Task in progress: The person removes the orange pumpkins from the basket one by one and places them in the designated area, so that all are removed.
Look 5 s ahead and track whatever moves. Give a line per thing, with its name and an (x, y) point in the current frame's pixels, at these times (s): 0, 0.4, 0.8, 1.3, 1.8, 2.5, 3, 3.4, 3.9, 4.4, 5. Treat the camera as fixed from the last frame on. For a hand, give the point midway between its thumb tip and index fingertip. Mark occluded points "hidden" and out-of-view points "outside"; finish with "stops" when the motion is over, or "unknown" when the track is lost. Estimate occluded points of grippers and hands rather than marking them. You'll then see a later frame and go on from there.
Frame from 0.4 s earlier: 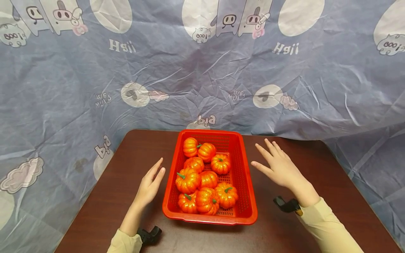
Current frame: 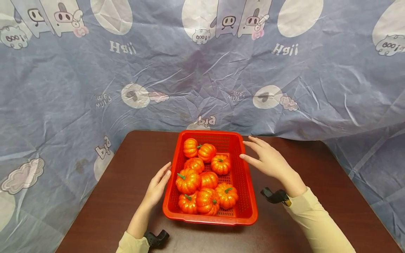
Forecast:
small orange pumpkin: (221, 164) (221, 164) (221, 164) (221, 164) (220, 165) (220, 165) (217, 163) (220, 156) (232, 146) (251, 143) (259, 150)
right hand: (247, 150) (236, 147) (227, 148) (224, 155) (223, 159) (223, 163) (223, 156) (227, 148) (241, 138) (261, 134) (269, 142)

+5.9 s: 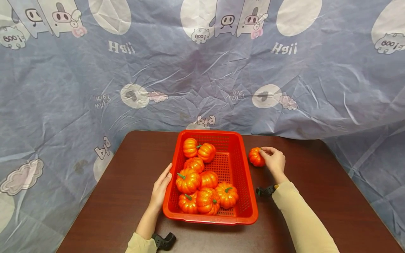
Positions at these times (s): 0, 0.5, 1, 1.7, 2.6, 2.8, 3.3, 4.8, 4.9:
right hand: (266, 149) (265, 148) (264, 142) (255, 132) (231, 133) (222, 139) (208, 152) (197, 176) (198, 176)

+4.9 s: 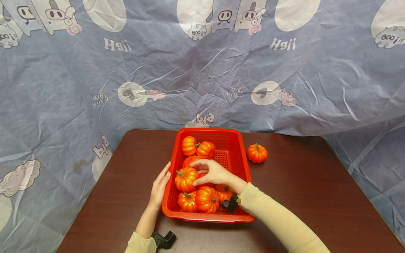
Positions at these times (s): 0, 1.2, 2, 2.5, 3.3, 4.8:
small orange pumpkin: (187, 179) (193, 156) (228, 131) (252, 129) (277, 135) (279, 155)
right hand: (197, 174) (205, 153) (240, 132) (264, 130) (287, 137) (289, 156)

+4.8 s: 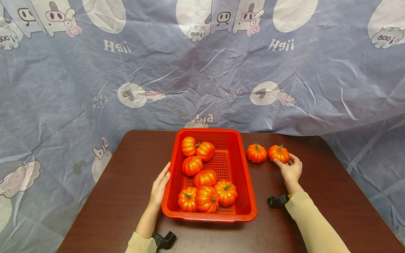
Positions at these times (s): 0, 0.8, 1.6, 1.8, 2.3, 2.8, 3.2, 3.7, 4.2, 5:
right hand: (288, 156) (289, 140) (266, 121) (257, 120) (235, 124) (223, 134) (217, 138) (213, 141) (210, 146) (212, 143)

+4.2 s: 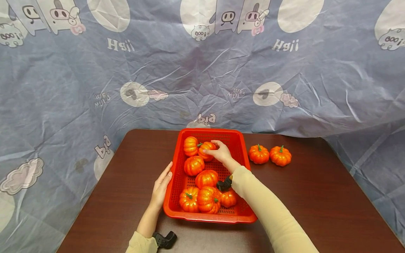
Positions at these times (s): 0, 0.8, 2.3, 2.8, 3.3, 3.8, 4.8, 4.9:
small orange pumpkin: (208, 151) (208, 149) (245, 133) (270, 134) (296, 141) (306, 149) (303, 159) (303, 159)
right hand: (212, 146) (214, 143) (254, 129) (279, 133) (306, 141) (317, 150) (312, 162) (312, 162)

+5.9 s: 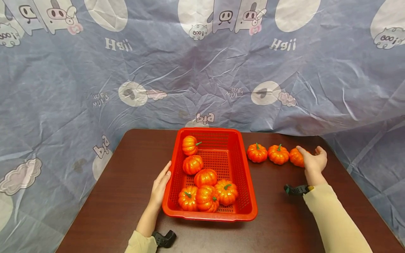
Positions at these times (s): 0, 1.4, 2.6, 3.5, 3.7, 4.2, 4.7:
small orange pumpkin: (190, 145) (190, 145) (190, 145) (190, 145) (190, 145) (193, 145) (201, 141)
right hand: (314, 146) (242, 121) (211, 137) (207, 142) (207, 143) (205, 142) (211, 132)

